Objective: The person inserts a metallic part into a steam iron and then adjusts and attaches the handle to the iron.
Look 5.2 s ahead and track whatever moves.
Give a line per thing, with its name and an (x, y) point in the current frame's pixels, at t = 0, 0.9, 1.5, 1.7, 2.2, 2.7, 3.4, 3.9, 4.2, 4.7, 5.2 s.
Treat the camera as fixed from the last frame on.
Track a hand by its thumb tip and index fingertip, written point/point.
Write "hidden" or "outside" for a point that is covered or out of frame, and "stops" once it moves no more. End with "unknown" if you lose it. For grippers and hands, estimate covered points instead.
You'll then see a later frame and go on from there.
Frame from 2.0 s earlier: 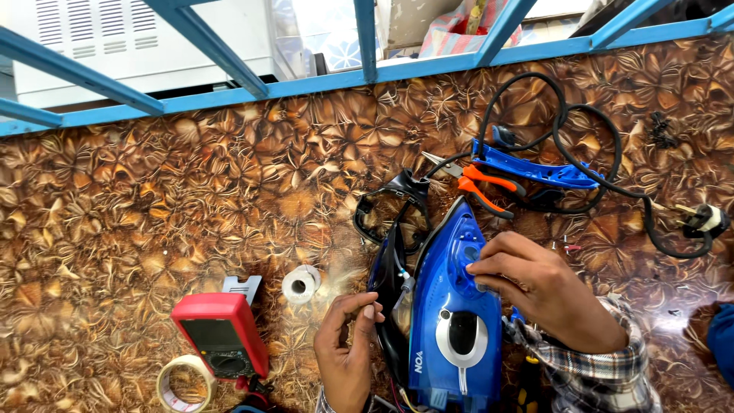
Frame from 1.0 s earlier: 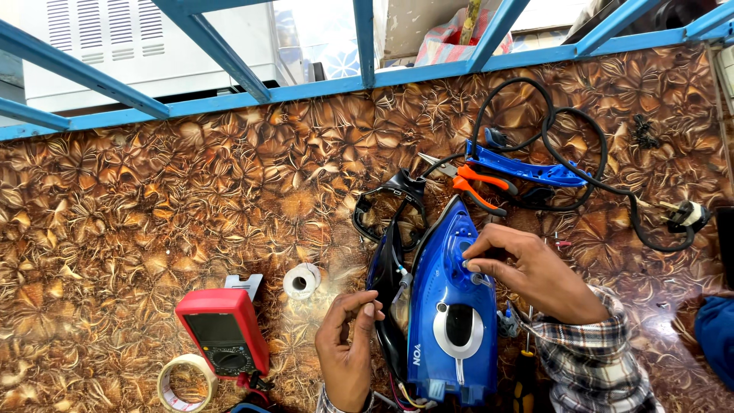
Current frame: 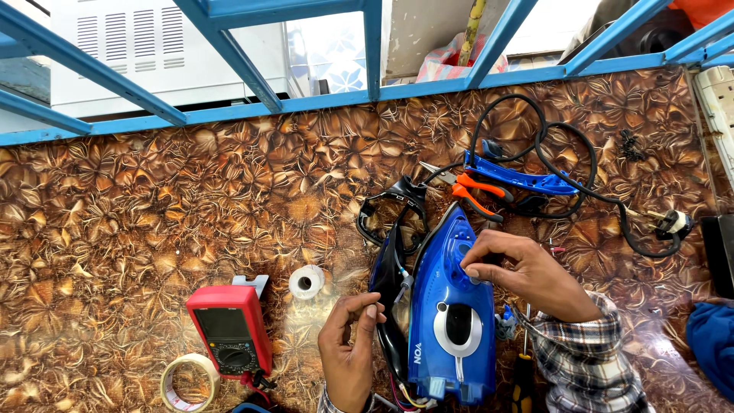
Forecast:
black and blue iron handle: (388, 293) (386, 297) (390, 290) (389, 286) (391, 295) (399, 315) (408, 353) (389, 357) (356, 348) (350, 346) (391, 364)
white spray pump with tube: (406, 282) (406, 282) (412, 288) (414, 290) (420, 296) (454, 275) hidden hidden hidden hidden hidden
left hand: (371, 306)/(379, 298) (364, 308)/(373, 299) (385, 307)/(371, 274) (397, 304)/(371, 269) (398, 317)/(378, 295) (410, 346)/(396, 330) (424, 385)/(397, 376) (410, 382)/(386, 375) (380, 365)/(358, 372) (376, 376)/(358, 345) (411, 408)/(389, 379)
right hand: (467, 271)/(464, 272) (471, 261)/(472, 264) (463, 318)/(456, 307) (398, 324)/(398, 302) (435, 319)/(434, 310) (472, 326)/(480, 329) (463, 366)/(446, 342) (525, 399)/(512, 375) (530, 412)/(519, 386) outside/(461, 406) outside/(439, 403)

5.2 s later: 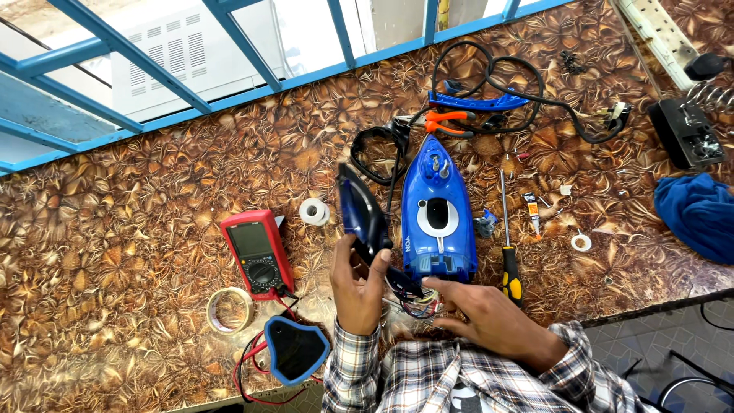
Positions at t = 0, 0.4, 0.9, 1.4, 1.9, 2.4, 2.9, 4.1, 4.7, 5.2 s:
black and blue iron handle: (367, 224) (429, 201) (447, 180) (491, 187) (483, 197) (488, 197) hidden (466, 218) (460, 217) (452, 225)
white spray pump with tube: hidden hidden hidden (461, 179) (433, 180) (421, 174) (446, 183) (435, 173) (426, 176) (412, 172)
left hand: (385, 250)/(369, 242) (454, 220)/(427, 191) (477, 224)/(449, 202) (434, 196)/(431, 194) (435, 181)/(437, 176) (427, 175)/(428, 162) (452, 185)/(452, 170) (425, 177)/(428, 173) (429, 186)/(430, 165) (415, 178)/(415, 161)
right hand: (434, 326)/(424, 280) (444, 295)/(458, 304) (489, 220)/(493, 168) (497, 175)/(491, 140) (481, 191)/(476, 158) (486, 206)/(482, 169) unknown

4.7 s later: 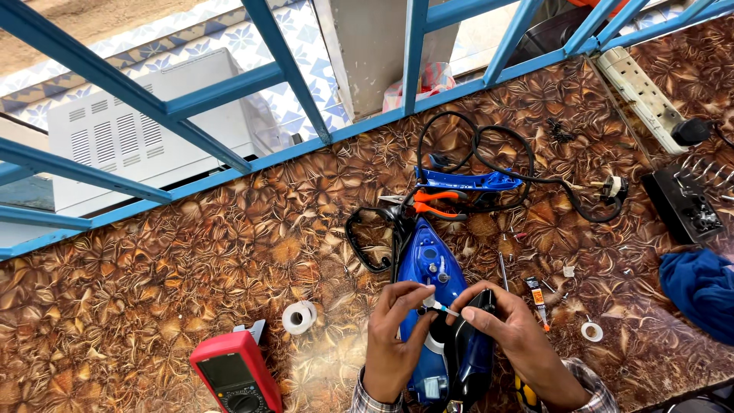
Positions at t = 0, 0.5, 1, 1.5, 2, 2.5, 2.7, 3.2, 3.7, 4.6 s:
black and blue iron handle: (473, 350) (462, 350) (459, 359) (455, 356) (455, 353) (453, 350) (453, 351) (453, 353) (465, 337) (450, 297)
white spray pump with tube: (430, 302) (413, 298) (418, 299) (417, 287) (420, 287) (428, 286) (432, 285) (418, 290) (426, 287) hidden
left hand: (433, 312)/(434, 289) (417, 303)/(417, 286) (416, 300)/(424, 286) (415, 292)/(422, 276) (411, 289)/(427, 273) (417, 286)/(437, 269) (418, 285)/(441, 267) (414, 290)/(425, 280) (427, 295)/(419, 289) outside/(439, 361)
right hand: (463, 308)/(453, 310) (472, 307)/(458, 298) (473, 314)/(453, 321) (465, 330)/(453, 321) (463, 328)/(449, 315) (461, 325)/(448, 313) (461, 325)/(447, 313) (463, 328)/(451, 316) (487, 298)/(470, 279) (462, 239)/(450, 222)

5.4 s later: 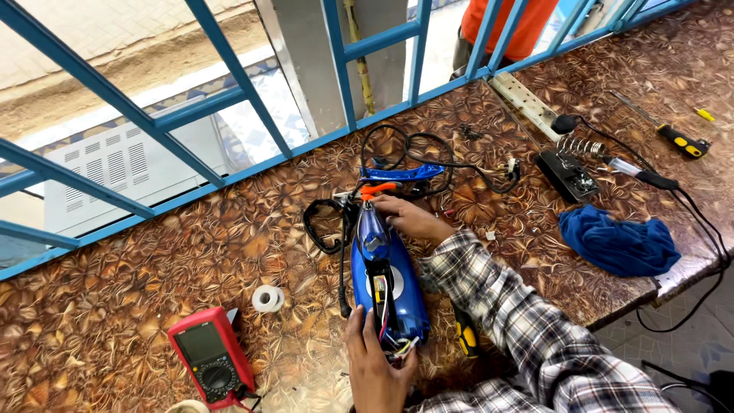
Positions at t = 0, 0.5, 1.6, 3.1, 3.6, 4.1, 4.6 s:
blue steam iron body: (388, 281) (367, 285) (360, 300) (354, 299) stops
black and blue iron handle: (375, 252) (363, 256) (356, 280) (347, 253) (345, 252) (349, 255) (361, 269)
left hand: (410, 349)/(371, 313) (364, 341)/(327, 307) (332, 306)/(323, 261) (327, 271)/(317, 241) (328, 271)/(317, 242) (330, 274)/(317, 245) (334, 287)/(318, 259)
right hand: (390, 222)/(366, 206) (396, 235)/(380, 206) (402, 283)/(404, 278) (376, 258)/(373, 258) (357, 259)/(361, 249) (373, 258)/(370, 256) (385, 266)/(369, 252)

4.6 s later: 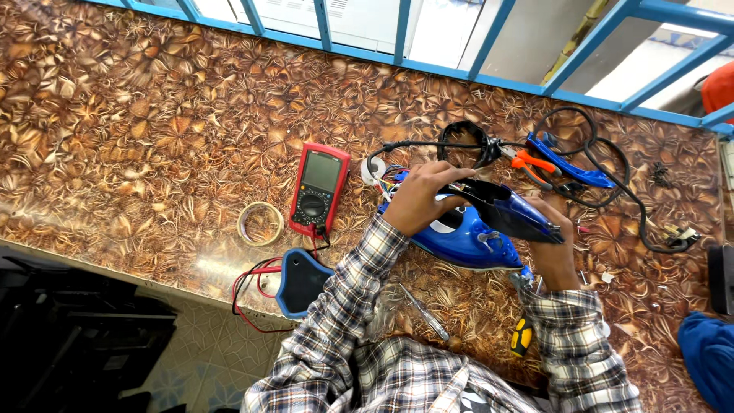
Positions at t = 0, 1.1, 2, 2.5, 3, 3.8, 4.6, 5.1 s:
black and blue iron handle: (499, 209) (501, 215) (501, 187) (514, 188) (500, 197) (504, 153) (512, 172) (520, 154)
left hand: (468, 205)/(473, 172) (467, 207)/(472, 179) (460, 182)/(467, 155) (472, 179)/(478, 157) (470, 183)/(477, 157) (467, 153)/(468, 138) (476, 158)/(478, 143) (482, 156)/(482, 141)
right hand: (514, 224)/(514, 201) (512, 224)/(519, 219) (515, 200)/(517, 191) (528, 196)/(522, 194) (514, 218)/(516, 210) (511, 208)/(505, 205) (533, 185)/(522, 172) (552, 204)/(544, 182)

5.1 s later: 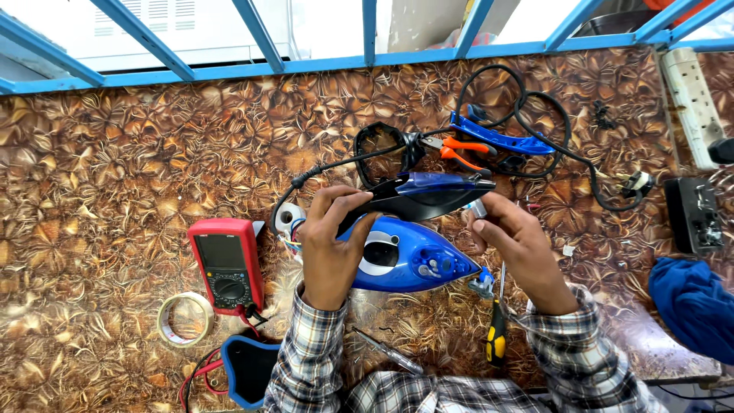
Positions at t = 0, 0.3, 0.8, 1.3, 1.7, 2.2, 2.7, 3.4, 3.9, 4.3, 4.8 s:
black and blue iron handle: (419, 196) (418, 209) (406, 224) (415, 227) (399, 230) (397, 229) (397, 229) (400, 233) (406, 230) (409, 217) (356, 211)
white spray pump with tube: (477, 209) (465, 227) (444, 244) hidden hidden hidden (443, 251) (456, 249) (466, 247) (475, 240) (452, 243)
left hand: (377, 210)/(370, 193) (378, 220)/(373, 204) (370, 235)/(366, 220) (375, 237)/(373, 222) (367, 237)/(364, 220) (364, 236)/(360, 218) (367, 236)/(363, 219) (364, 241)/(360, 224) (364, 243)/(358, 227) (371, 234)/(373, 213) (331, 232)/(331, 206)
right hand: (478, 224)/(466, 195) (475, 235)/(466, 220) (459, 247)/(452, 233) (488, 227)/(475, 216) (466, 236)/(452, 236) (465, 238)/(455, 246) (461, 245)/(453, 246) (475, 239)/(462, 232) (489, 244)/(477, 237) (501, 237)/(484, 230) (478, 242)/(465, 231)

